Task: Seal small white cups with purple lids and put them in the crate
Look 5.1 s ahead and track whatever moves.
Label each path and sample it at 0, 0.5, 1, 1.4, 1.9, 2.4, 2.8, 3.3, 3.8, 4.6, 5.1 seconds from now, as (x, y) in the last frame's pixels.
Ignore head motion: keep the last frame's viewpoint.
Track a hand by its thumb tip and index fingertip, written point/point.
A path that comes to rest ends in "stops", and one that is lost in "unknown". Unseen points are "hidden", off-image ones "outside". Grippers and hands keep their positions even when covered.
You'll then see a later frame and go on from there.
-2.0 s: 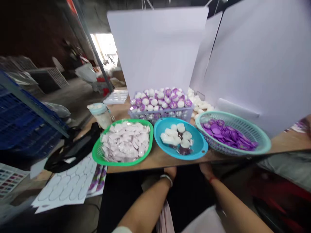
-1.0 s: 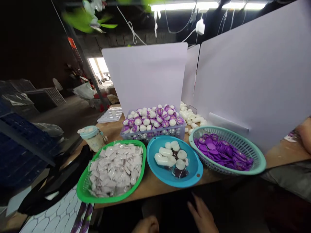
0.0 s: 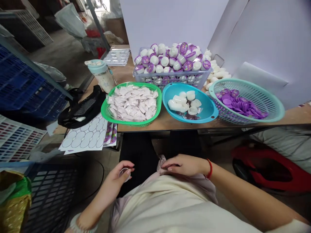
left hand: (133, 168)/(134, 168) (159, 163)/(163, 156) (164, 152)/(165, 153) (161, 165)/(163, 167) (146, 152)/(153, 150) (161, 150)/(167, 147) (169, 164)/(171, 153) (133, 155)/(133, 150) (121, 162)/(122, 155) (123, 156)/(129, 152) (124, 160)/(132, 158)
right hand: (168, 167)/(163, 166) (160, 151)/(160, 153) (208, 148)/(214, 145) (210, 148)/(219, 148) (202, 158)/(202, 160) unknown

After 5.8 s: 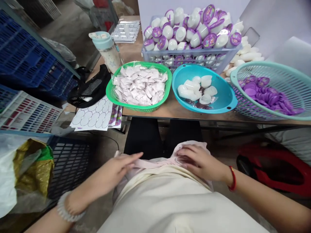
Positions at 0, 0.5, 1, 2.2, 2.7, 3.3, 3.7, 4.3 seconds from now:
small white cup: hidden hidden (144, 172) (105, 141) hidden hidden hidden hidden
left hand: (132, 161)/(141, 152) (145, 152)/(150, 155) (153, 177)/(153, 184) (112, 135)/(113, 136) (124, 132)/(127, 132) (136, 131)/(138, 127) (139, 125)/(138, 121) (156, 136)/(163, 135)
right hand: (184, 162)/(178, 153) (181, 156)/(179, 154) (178, 158)/(188, 168) (141, 150)/(147, 150) (163, 133)/(167, 131) (154, 137)/(158, 137) (158, 143)/(160, 138) (199, 145)/(196, 139)

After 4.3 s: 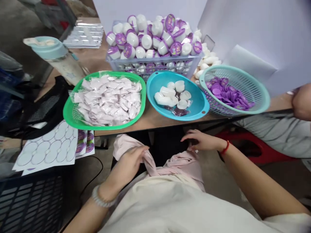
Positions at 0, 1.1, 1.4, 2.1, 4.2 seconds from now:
left hand: (141, 153)/(148, 149) (174, 142)/(172, 139) (172, 174)/(169, 181) (142, 155)/(148, 151) (118, 145)/(122, 141)
right hand: (186, 151)/(181, 144) (193, 128)/(192, 128) unknown

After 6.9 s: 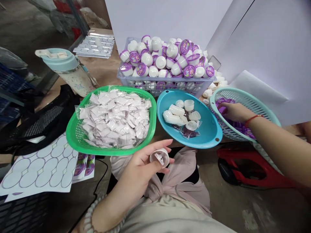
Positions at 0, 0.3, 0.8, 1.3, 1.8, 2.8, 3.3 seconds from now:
small white cup: (160, 158) (158, 158) (138, 172) (103, 163) (112, 139) (125, 134) (125, 134)
purple lid: hidden hidden hidden hidden hidden (129, 132) (129, 126)
left hand: (171, 158)/(171, 143) (166, 163)/(166, 140) (144, 161)/(144, 160) (106, 153)/(110, 148) (111, 138)/(122, 125) (126, 123)/(128, 120) (123, 133)/(120, 123)

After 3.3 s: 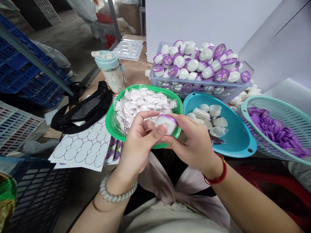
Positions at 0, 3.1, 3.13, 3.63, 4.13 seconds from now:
right hand: (159, 135)/(161, 119) (224, 18)/(222, 9) (227, 28)/(223, 21) (210, 129)/(207, 122) (210, 129)/(203, 123)

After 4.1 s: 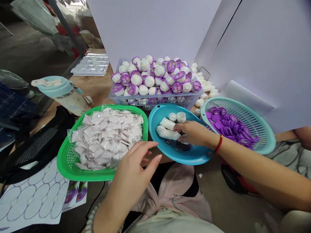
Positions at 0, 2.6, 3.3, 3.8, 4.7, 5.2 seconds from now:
small white cup: hidden (155, 138) (175, 139) (166, 149) (181, 163) (177, 164)
purple lid: hidden hidden hidden hidden (182, 156) (176, 160)
left hand: (157, 154)/(160, 146) (159, 140)/(156, 127) (181, 135)/(179, 129) (172, 142)/(167, 136) (189, 159)/(184, 148) (189, 178)/(181, 151)
right hand: (180, 138)/(173, 132) (190, 135)/(188, 137) (177, 149)/(179, 148) (228, 126)/(226, 129) (192, 162)/(177, 155) (185, 178)/(175, 173)

